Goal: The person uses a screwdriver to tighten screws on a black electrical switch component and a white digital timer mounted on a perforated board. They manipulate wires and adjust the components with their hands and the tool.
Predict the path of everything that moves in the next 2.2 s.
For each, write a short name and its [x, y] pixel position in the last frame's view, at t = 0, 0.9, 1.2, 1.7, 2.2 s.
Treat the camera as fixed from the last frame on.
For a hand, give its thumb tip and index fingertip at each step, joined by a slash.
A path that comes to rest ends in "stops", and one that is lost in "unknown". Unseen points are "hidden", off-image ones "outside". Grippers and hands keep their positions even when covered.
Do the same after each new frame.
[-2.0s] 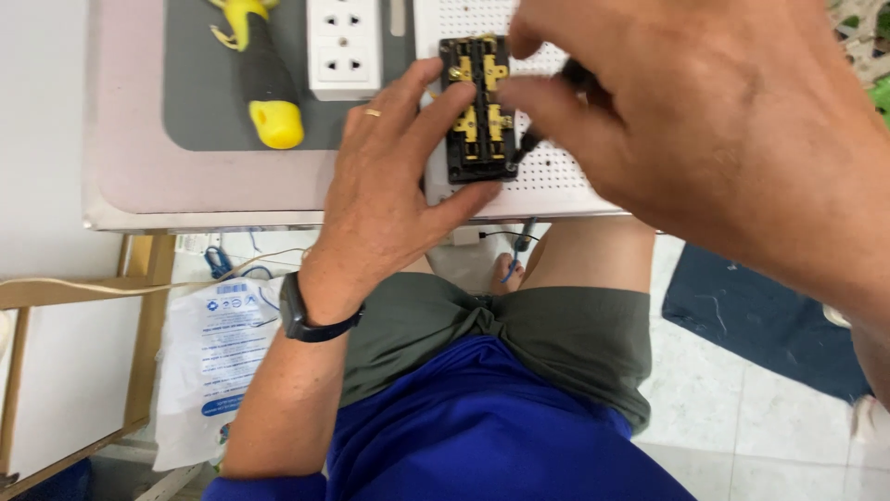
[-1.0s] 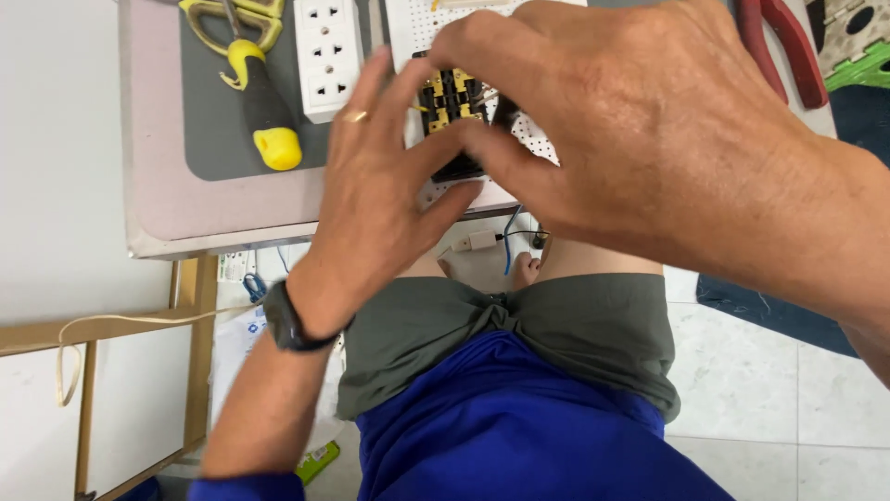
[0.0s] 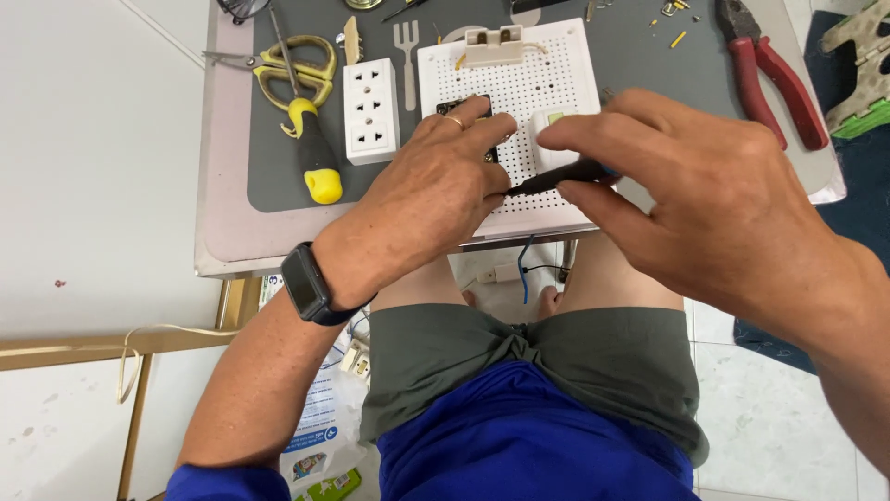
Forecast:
black precision screwdriver with blue cap: [563, 175] [684, 163] [696, 154] [691, 79] [456, 33]
left hand: [501, 195]/[484, 205] [497, 173]/[486, 193] [419, 76]/[423, 83] [396, 88]/[375, 135] [464, 180]/[415, 127]
right hand: [565, 177]/[550, 134] [706, 153]/[743, 136] [742, 141]/[762, 122] [781, 89]/[730, 81] outside

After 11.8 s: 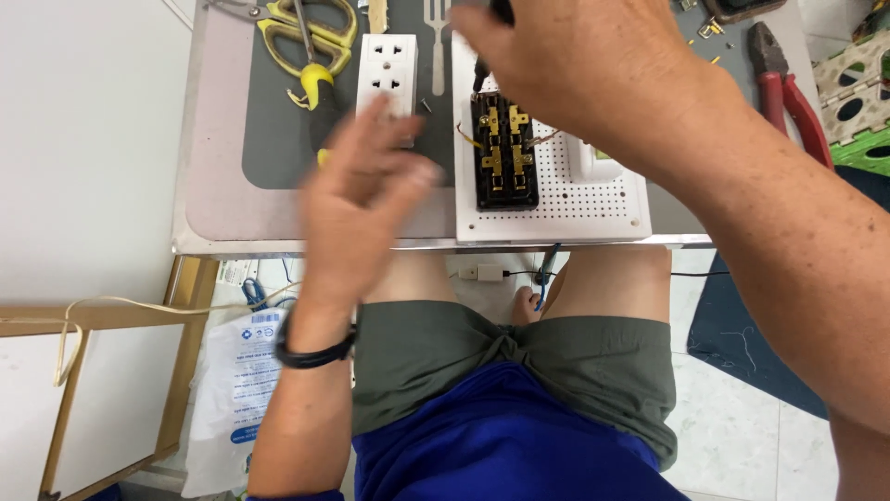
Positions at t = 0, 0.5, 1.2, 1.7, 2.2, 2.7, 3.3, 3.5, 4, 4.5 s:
black precision screwdriver with blue cap: hidden hidden [659, 55] [828, 243] [784, 247] [745, 250] [700, 223] [697, 225] [689, 227] [678, 234]
black socket block with brass contacts: [503, 152] [503, 152] [503, 152] [503, 152] [503, 152] [503, 152] [503, 146] [502, 147] [506, 131] [512, 103]
left hand: [431, 171]/[384, 95] [454, 103]/[476, 87] [463, 87]/[437, 102] [467, 74]/[485, 84] [428, 92]/[446, 105] [484, 109]/[491, 63] [519, 219]/[552, 73] [512, 220]/[549, 70] [514, 203]/[557, 51] [513, 179]/[556, 6]

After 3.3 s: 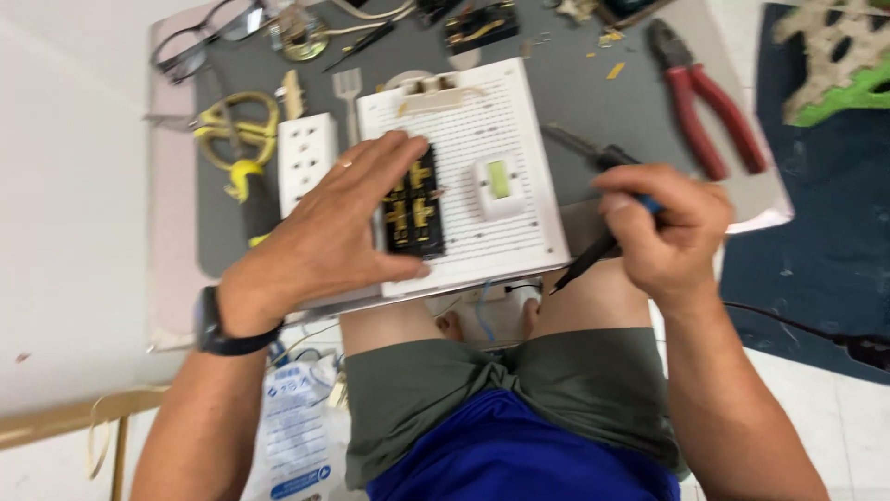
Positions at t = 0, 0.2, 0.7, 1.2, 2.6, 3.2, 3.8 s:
black precision screwdriver with blue cap: [605, 244] [605, 245] [598, 248] [587, 257] [590, 264] [593, 249] [619, 165]
black socket block with brass contacts: [414, 203] [414, 204] [408, 192] [397, 172] [290, 163] stops
left hand: [428, 274]/[424, 139] [424, 275]/[424, 135] [420, 260]/[418, 122] [408, 242]/[392, 94] [309, 225]/[303, 112] [503, 222]/[464, 146] [506, 246]/[467, 168]
right hand: [621, 198]/[600, 185] [618, 196]/[598, 185] [609, 199]/[584, 184] [563, 227]/[522, 220] [577, 224]/[536, 221] [597, 194]/[574, 177] [675, 105]/[673, 66]

